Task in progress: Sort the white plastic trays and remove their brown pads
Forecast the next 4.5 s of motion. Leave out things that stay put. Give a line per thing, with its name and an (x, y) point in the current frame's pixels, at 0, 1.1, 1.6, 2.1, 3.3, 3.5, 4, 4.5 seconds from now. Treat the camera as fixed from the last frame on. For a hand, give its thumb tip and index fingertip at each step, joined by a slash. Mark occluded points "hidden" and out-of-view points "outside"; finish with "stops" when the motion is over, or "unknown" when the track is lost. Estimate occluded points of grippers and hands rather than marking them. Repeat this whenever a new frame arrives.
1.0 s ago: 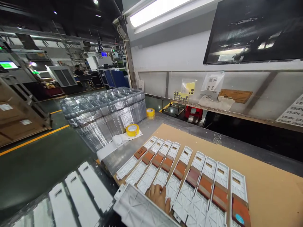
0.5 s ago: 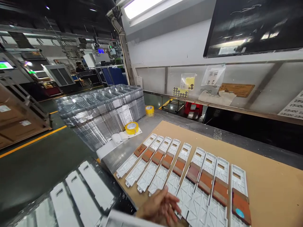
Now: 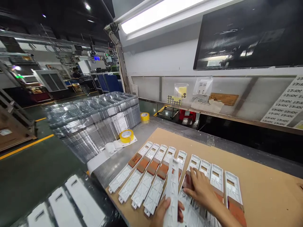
white plastic tray: (172, 195) (180, 197) (190, 217) outside outside outside outside outside
brown pad: (188, 181) hidden hidden outside outside outside outside outside
left hand: (169, 196)/(182, 210) (172, 192)/(186, 201) (180, 215)/(188, 210) outside outside outside outside outside

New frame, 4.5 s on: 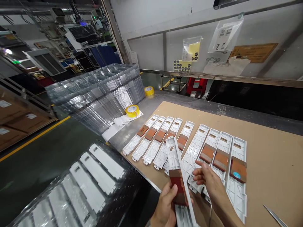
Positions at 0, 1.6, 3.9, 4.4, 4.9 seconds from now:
white plastic tray: (179, 186) (192, 151) (205, 152) stops
brown pad: (178, 187) (194, 148) (207, 152) stops
white plastic tray: (194, 152) hidden (240, 219) (237, 220) (233, 221)
left hand: (176, 183)/(180, 180) (202, 146)/(198, 143) (182, 189)/(193, 172) (198, 184)/(218, 192) (195, 182)/(218, 197)

